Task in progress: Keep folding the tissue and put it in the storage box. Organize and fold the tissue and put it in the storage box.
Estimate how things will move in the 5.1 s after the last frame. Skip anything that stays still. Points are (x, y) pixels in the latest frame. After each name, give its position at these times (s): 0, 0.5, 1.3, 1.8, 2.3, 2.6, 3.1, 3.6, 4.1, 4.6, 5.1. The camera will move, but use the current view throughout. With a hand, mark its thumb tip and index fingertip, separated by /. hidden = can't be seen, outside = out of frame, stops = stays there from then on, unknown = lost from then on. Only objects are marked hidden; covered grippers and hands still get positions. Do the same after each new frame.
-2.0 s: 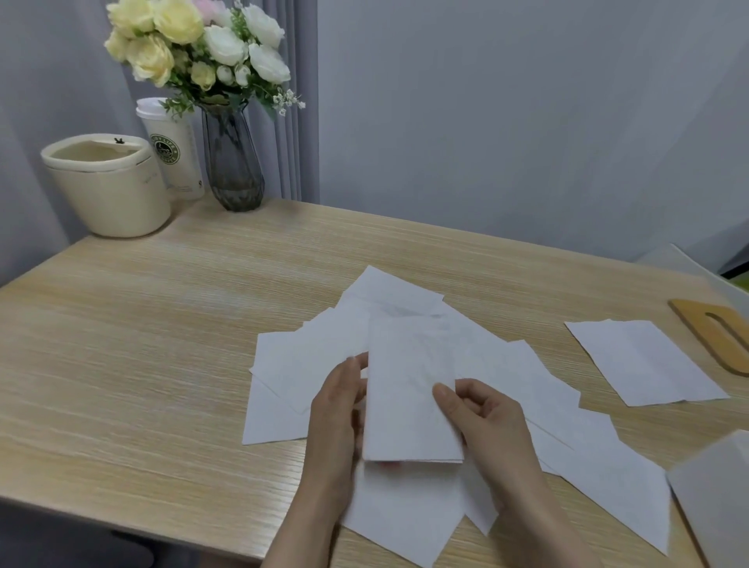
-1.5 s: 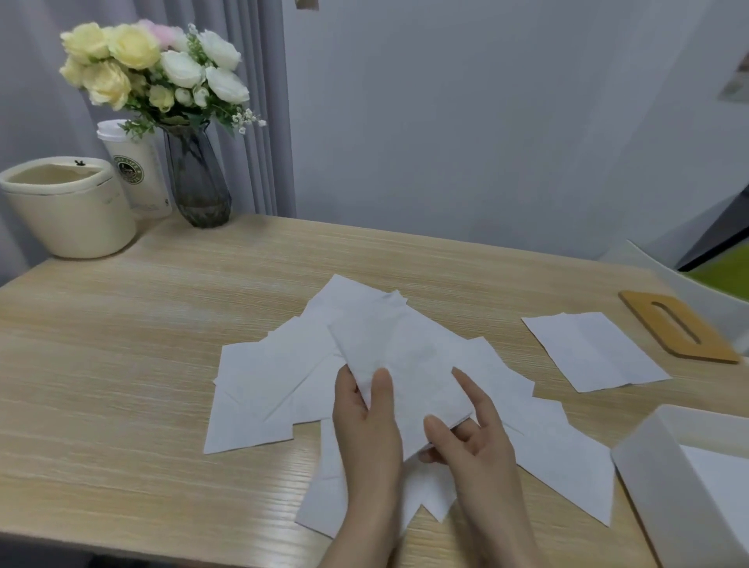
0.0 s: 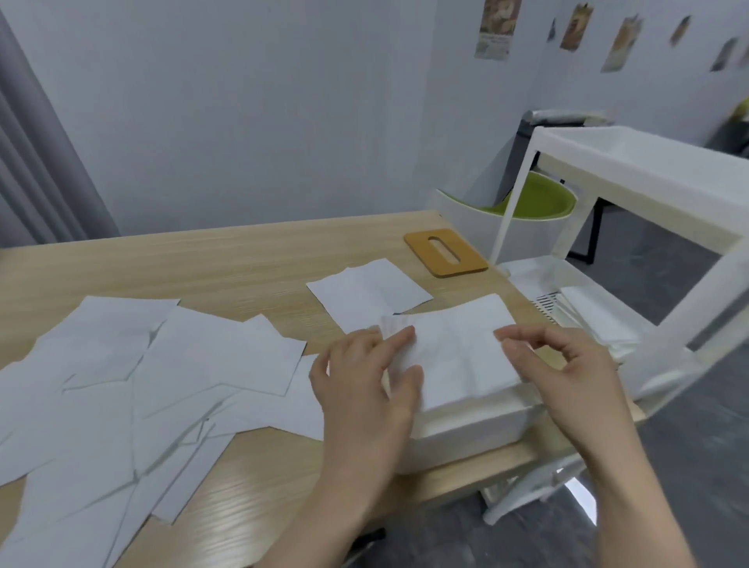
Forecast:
stack of folded white tissues: (454, 353) (454, 380) (432, 381) stops
white tissue: (252, 355) (252, 355) (252, 355) (252, 355) (252, 355) (252, 355) (251, 359) (224, 366) (194, 376) (167, 378) (158, 382)
white tissue: (369, 295) (369, 295) (369, 295) (369, 295) (369, 295) (369, 295) (369, 295) (369, 295) (369, 295) (366, 291) (315, 314)
left hand: (422, 365)/(420, 328) (420, 390)/(417, 372) (328, 382)/(335, 352) (140, 392)/(143, 365) (130, 399)/(154, 373) (128, 406)/(156, 385) (123, 403)/(155, 382) (150, 371)/(152, 356) (165, 390)/(183, 374) (142, 390)/(154, 369) (130, 395)/(142, 377)
right hand: (498, 338)/(497, 329) (500, 370)/(486, 374) (394, 381)/(381, 377) (253, 377)/(247, 364) (249, 358)/(252, 335) (256, 348)/(285, 327) (288, 335)/(278, 347) (260, 376)/(253, 366) (226, 394)/(219, 385) (299, 322)/(318, 310) (231, 354)/(270, 336)

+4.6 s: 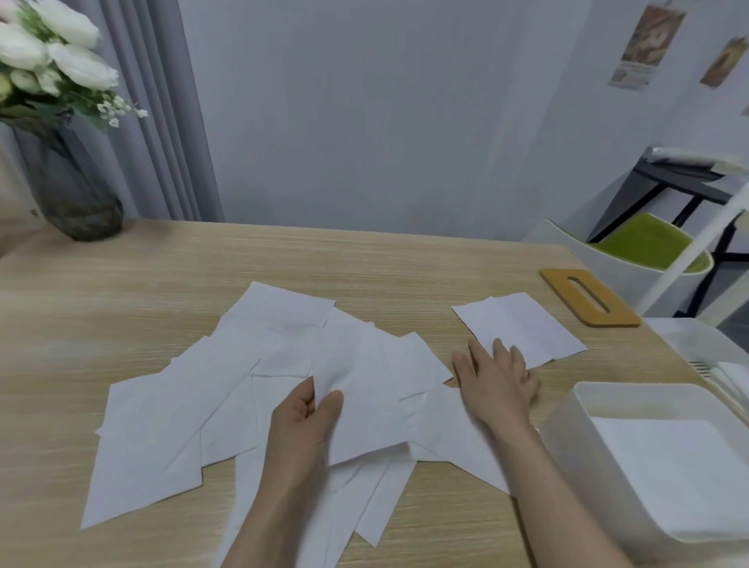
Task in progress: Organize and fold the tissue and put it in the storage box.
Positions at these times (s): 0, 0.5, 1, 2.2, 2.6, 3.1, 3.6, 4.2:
white tissue: (358, 390) (345, 391) (298, 399) (300, 398) (322, 407) (287, 421) (291, 418) (327, 411)
white tissue: (518, 329) (486, 349) (426, 388) (417, 405) (415, 377) (348, 413) (353, 402) (332, 408)
left hand: (340, 398)/(356, 380) (326, 399)/(340, 385) (286, 398)/(293, 380) (281, 402)/(291, 385) (299, 411)/(315, 392) (312, 404)/(307, 382) (284, 402)/(304, 382) (289, 397)/(308, 387)
right hand: (462, 352)/(471, 340) (434, 383)/(442, 363) (394, 430)/(392, 436) (439, 393)/(432, 363) (449, 362)/(443, 369) (374, 395)/(368, 388) (376, 395)/(373, 400) (355, 399)/(358, 403)

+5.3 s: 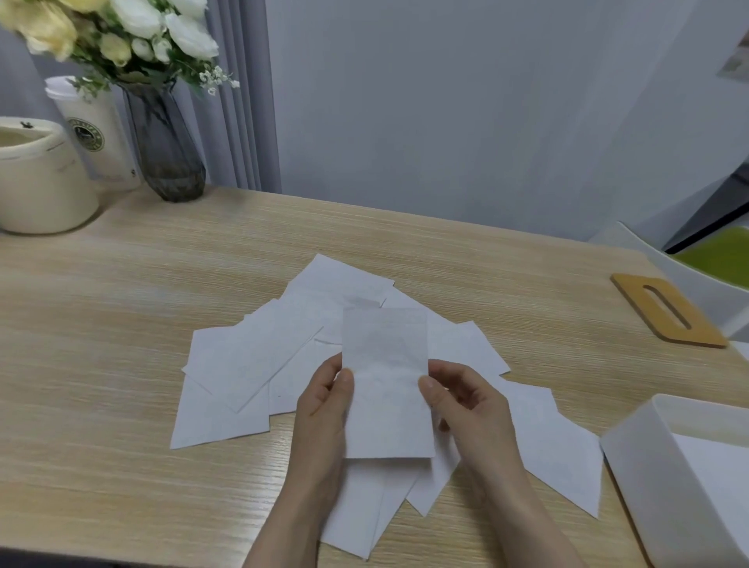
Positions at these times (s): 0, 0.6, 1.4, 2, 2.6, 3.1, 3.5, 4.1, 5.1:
white tissue: (555, 451) (555, 451) (537, 441) (532, 449) (488, 413) (470, 424) (502, 387) (390, 388) (389, 389)
left hand: (352, 368)/(369, 355) (368, 377)/(369, 352) (354, 376)/(358, 354) (355, 377)/(359, 355) (355, 373)/(359, 354) stops
right hand: (421, 379)/(420, 366) (429, 384)/(431, 377) (515, 416)/(532, 391) (528, 402)/(541, 415) (510, 386)/(512, 377) (498, 419)/(492, 403) (526, 380)/(529, 380) (420, 368)/(426, 374) (421, 372)/(425, 378)

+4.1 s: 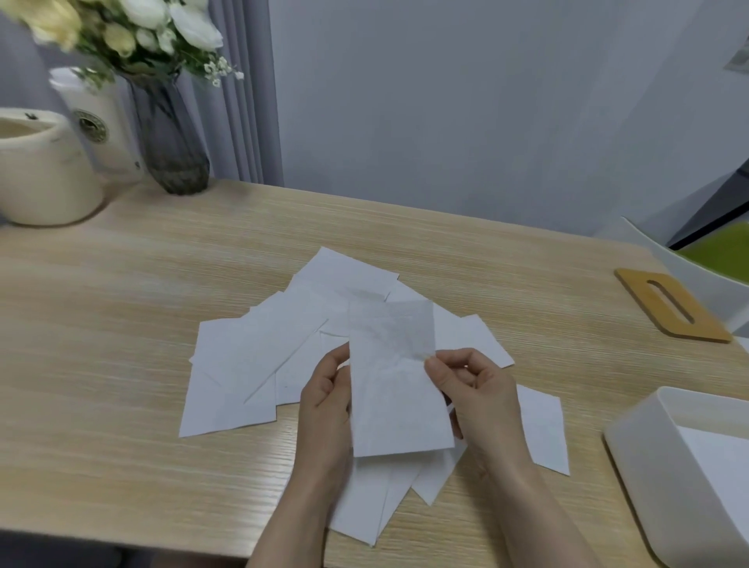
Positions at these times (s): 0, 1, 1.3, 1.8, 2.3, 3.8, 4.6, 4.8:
white tissue: hidden hidden (398, 379) (387, 367) (418, 387) outside outside outside
white tissue: hidden hidden (398, 379) (387, 367) (418, 387) outside outside outside
white tissue: (398, 378) (397, 379) (398, 379) (387, 367) (419, 387) outside outside outside
left hand: (356, 363)/(369, 345) (359, 363)/(369, 344) (367, 360)/(371, 342) (360, 349)/(370, 338) (375, 352)/(359, 318) outside/(748, 437) outside outside/(738, 486)
right hand: (427, 359)/(433, 365) (427, 364)/(431, 369) (430, 364)/(434, 368) (430, 377)/(445, 355) (467, 391)/(463, 359) outside outside outside

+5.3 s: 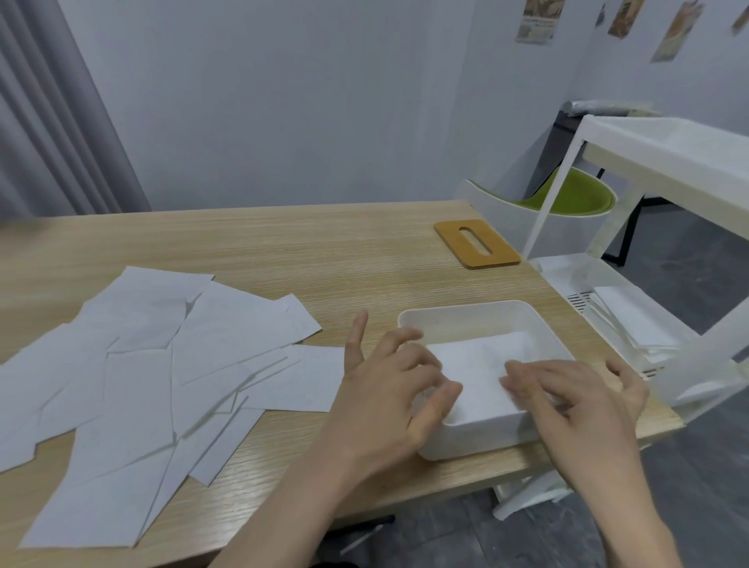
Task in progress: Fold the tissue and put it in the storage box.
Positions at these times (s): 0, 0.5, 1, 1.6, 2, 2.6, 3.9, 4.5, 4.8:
white plastic storage box: (488, 379) (478, 375) (448, 361) (441, 353) (448, 348) stops
white tissue: (242, 342) (242, 342) (242, 342) (242, 342) (242, 342) (242, 342) (242, 342) (221, 363) (229, 352)
left hand: (451, 376)/(445, 401) (424, 374)/(429, 396) (389, 354)/(400, 378) (364, 341)/(380, 335) (198, 358)/(225, 339) (156, 390)/(179, 368) (156, 394)/(181, 376) (175, 364)/(184, 368) (134, 359)/(103, 315)
right hand: (512, 368)/(497, 396) (506, 358)/(484, 382) (469, 341)/(449, 366) (431, 343)/(427, 357) (286, 383)/(280, 369) (232, 385)/(250, 354) (220, 377)/(225, 379) (218, 366)/(198, 351) (221, 348)/(205, 347)

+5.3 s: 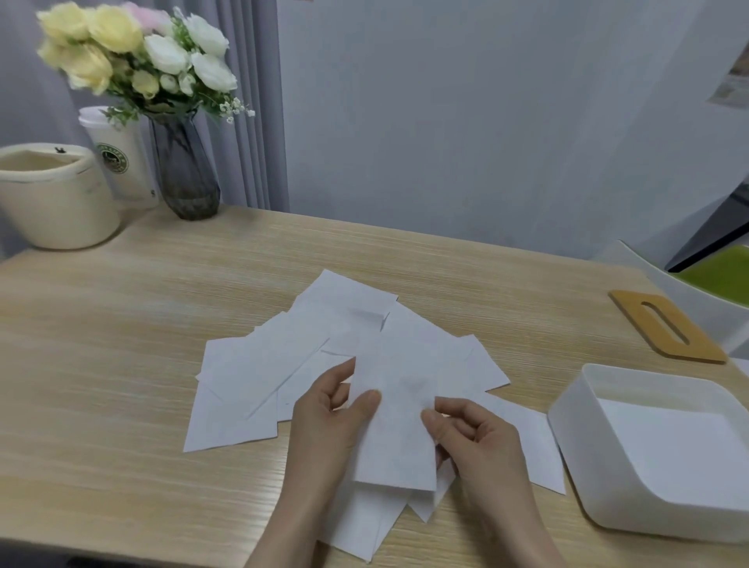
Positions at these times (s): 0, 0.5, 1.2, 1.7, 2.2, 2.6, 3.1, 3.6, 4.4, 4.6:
white tissue: (396, 412) (385, 416) (348, 392) (350, 395) (357, 391) (373, 392) (365, 393) (374, 397) stops
white tissue: hidden hidden (410, 406) (412, 404) (436, 374) (463, 349) (376, 387) (379, 393) stops
left hand: (376, 397)/(370, 362) (367, 399)/(365, 402) (321, 386)/(329, 380) (324, 387)/(330, 378) (330, 388)/(335, 377) (342, 394)/(355, 377) (342, 388)/(357, 380) (343, 388)/(359, 380) stops
right hand: (422, 413)/(421, 409) (410, 426)/(411, 430) (432, 406)/(448, 380) (420, 387)/(420, 390) (474, 387)/(474, 399) (488, 379)/(490, 385) (413, 402)/(408, 410) (404, 406)/(406, 427) (404, 414)/(406, 422) (404, 415)/(406, 420)

